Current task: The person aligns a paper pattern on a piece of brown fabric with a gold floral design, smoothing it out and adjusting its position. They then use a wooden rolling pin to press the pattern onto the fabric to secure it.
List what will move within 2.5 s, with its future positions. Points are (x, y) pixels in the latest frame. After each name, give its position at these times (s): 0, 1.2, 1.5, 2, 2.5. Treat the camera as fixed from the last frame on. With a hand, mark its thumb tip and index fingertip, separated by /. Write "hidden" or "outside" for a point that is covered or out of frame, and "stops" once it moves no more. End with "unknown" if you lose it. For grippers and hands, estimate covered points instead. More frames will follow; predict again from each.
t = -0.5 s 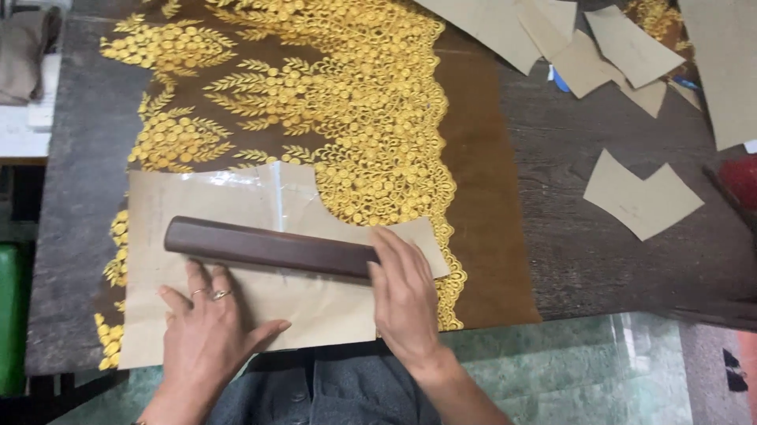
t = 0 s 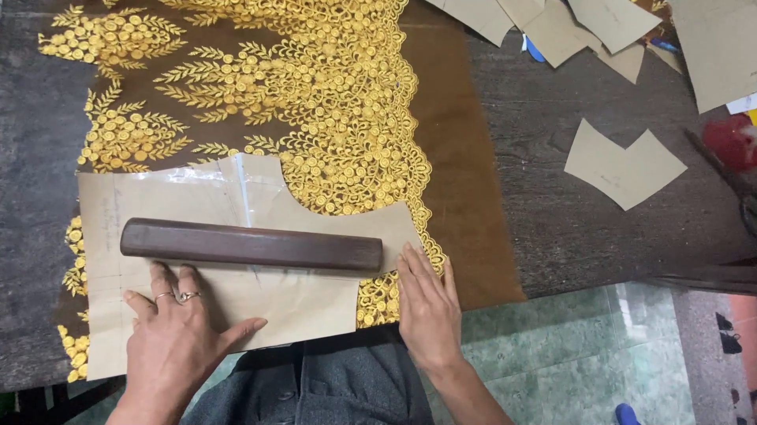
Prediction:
left hand: (262, 325)/(178, 268) (270, 321)/(187, 266) (275, 317)/(193, 264) (281, 322)/(198, 264) (282, 323)/(200, 263)
right hand: (399, 284)/(397, 258) (342, 320)/(392, 253) (348, 322)/(398, 260) (353, 320)/(402, 261) (355, 320)/(404, 254)

